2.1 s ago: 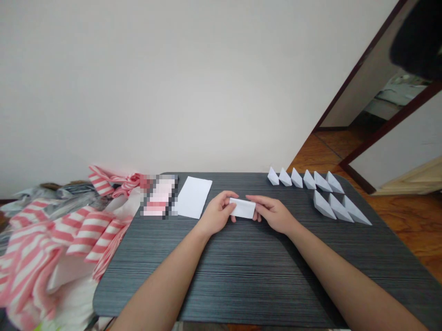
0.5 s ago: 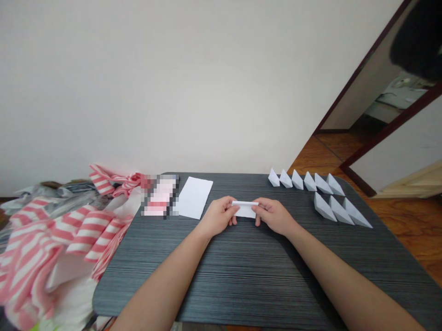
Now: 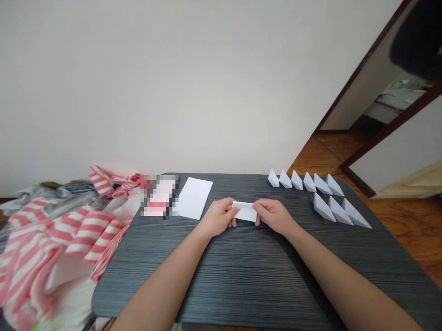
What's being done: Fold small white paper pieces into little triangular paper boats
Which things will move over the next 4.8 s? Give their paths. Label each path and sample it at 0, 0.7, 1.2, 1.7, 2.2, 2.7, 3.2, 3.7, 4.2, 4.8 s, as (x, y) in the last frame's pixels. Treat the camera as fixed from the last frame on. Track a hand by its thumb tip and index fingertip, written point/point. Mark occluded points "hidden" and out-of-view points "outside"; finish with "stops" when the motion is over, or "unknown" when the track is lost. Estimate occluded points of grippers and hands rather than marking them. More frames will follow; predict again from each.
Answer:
small folded white paper: (245, 211) (244, 223) (244, 219) (244, 215) (244, 217) (246, 213) (242, 213) (242, 210) (240, 213) (241, 216)
left hand: (240, 208)/(240, 213) (244, 213)/(245, 220) (240, 207)/(241, 216) (237, 204)/(238, 213) (240, 208)/(240, 216) (240, 208)/(240, 220) (238, 205)/(239, 216) (238, 204)/(240, 207) (237, 203)/(238, 203) (239, 206)/(240, 208)
right hand: (254, 206)/(253, 215) (249, 214)/(248, 224) (251, 210)/(255, 224) (254, 207)/(257, 223) (253, 207)/(257, 221) (254, 205)/(252, 210) (253, 207)/(253, 215) (255, 205)/(251, 214) (253, 209)/(252, 203) (250, 217)/(250, 214)

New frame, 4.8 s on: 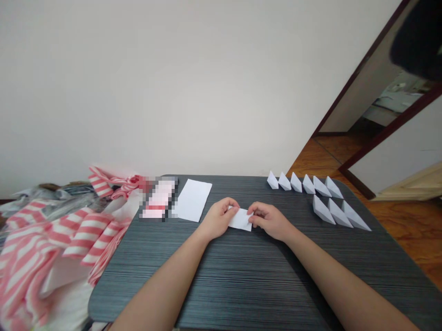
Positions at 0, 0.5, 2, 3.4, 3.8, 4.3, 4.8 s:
left hand: (239, 209)/(240, 210) (242, 213)/(244, 210) (241, 212)/(244, 213) (243, 215)/(245, 211) stops
right hand: (250, 220)/(249, 217) (249, 215)/(253, 217) (251, 213)/(251, 220) (248, 215)/(249, 221) (248, 214)/(249, 220) (252, 210)/(254, 220) (253, 209)/(256, 218)

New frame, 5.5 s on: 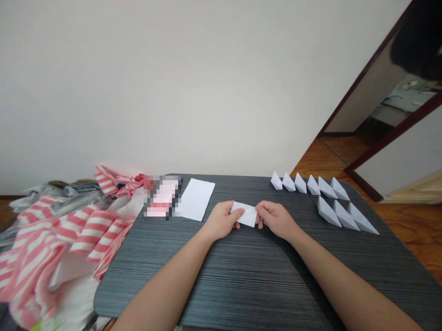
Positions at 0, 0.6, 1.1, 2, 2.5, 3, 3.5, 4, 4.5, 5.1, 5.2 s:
left hand: (244, 210)/(243, 217) (243, 208)/(245, 215) (245, 211)/(246, 215) (245, 211)/(247, 218) (242, 208)/(244, 209) (242, 208)/(248, 201) (244, 212)/(244, 215) (242, 208)/(244, 211) stops
right hand: (257, 207)/(257, 218) (258, 209)/(257, 216) (255, 212)/(251, 213) (258, 208)/(260, 218) (260, 207)/(252, 199) (259, 209)/(254, 211) (255, 213)/(252, 216) (258, 216)/(246, 209) (257, 216)/(246, 205) (255, 212)/(257, 225) (255, 212)/(257, 225)

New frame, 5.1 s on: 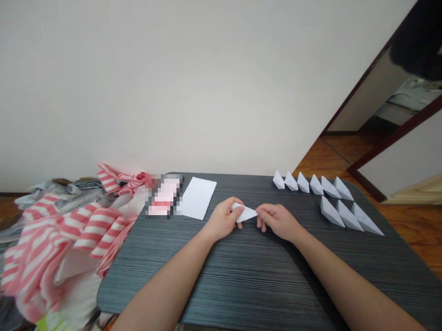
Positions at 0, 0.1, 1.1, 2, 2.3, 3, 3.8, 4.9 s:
left hand: (243, 208)/(245, 208) (243, 208)/(245, 209) (247, 213)/(248, 216) (244, 208)/(245, 214) (241, 205)/(241, 212) (241, 203)/(241, 209) (245, 209)/(247, 212) (252, 219)/(254, 214)
right hand: (257, 211)/(259, 224) (258, 212)/(259, 225) (254, 216)/(254, 223) (255, 214)/(256, 222) (256, 214)/(258, 222) (257, 211)/(259, 220) (259, 213)/(258, 212) (256, 214)/(251, 212)

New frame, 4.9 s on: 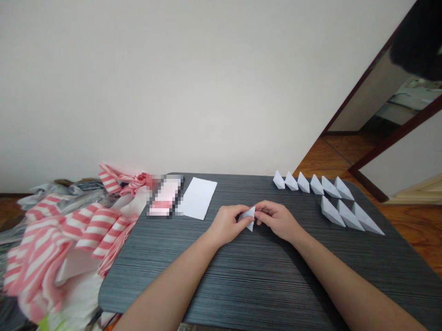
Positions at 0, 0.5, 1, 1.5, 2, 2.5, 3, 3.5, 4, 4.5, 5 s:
left hand: (253, 219)/(255, 214) (253, 219)/(256, 209) (252, 219)/(258, 208) (251, 217)/(251, 213) (251, 219)/(247, 224) (252, 221)/(246, 229) (246, 211)/(247, 221) (244, 205)/(249, 216) (244, 209)/(246, 213) (246, 211)/(248, 216) (252, 219)/(251, 201)
right hand: (256, 214)/(251, 212) (256, 214)/(253, 212) (256, 215)/(253, 212) (256, 215)/(259, 215) (255, 213)/(258, 221) (255, 213)/(256, 220) (256, 211)/(258, 220) (262, 206)/(259, 213) (255, 225)/(252, 211) (257, 218)/(255, 218) (260, 209)/(259, 212)

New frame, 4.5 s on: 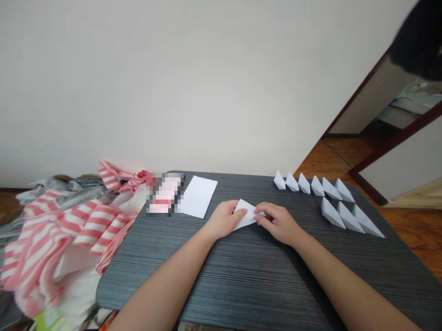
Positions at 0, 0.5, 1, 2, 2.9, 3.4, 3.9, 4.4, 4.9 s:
small folded white paper: (246, 214) (249, 208) (249, 211) (249, 216) (250, 213) (248, 209) stops
left hand: (247, 210)/(248, 215) (253, 218)/(251, 201) (247, 211)/(251, 212) (250, 217)/(251, 220) (247, 213)/(248, 215) (245, 208)/(246, 211) (241, 201)/(244, 205) (239, 200)/(241, 203) (237, 199)/(239, 195)
right hand: (257, 218)/(256, 218) (260, 209)/(259, 212) (257, 213)/(256, 204) (253, 219)/(255, 223) (256, 215)/(257, 222) (260, 210)/(263, 219) (263, 208)/(265, 215) (263, 206)/(265, 215) (269, 202)/(261, 202)

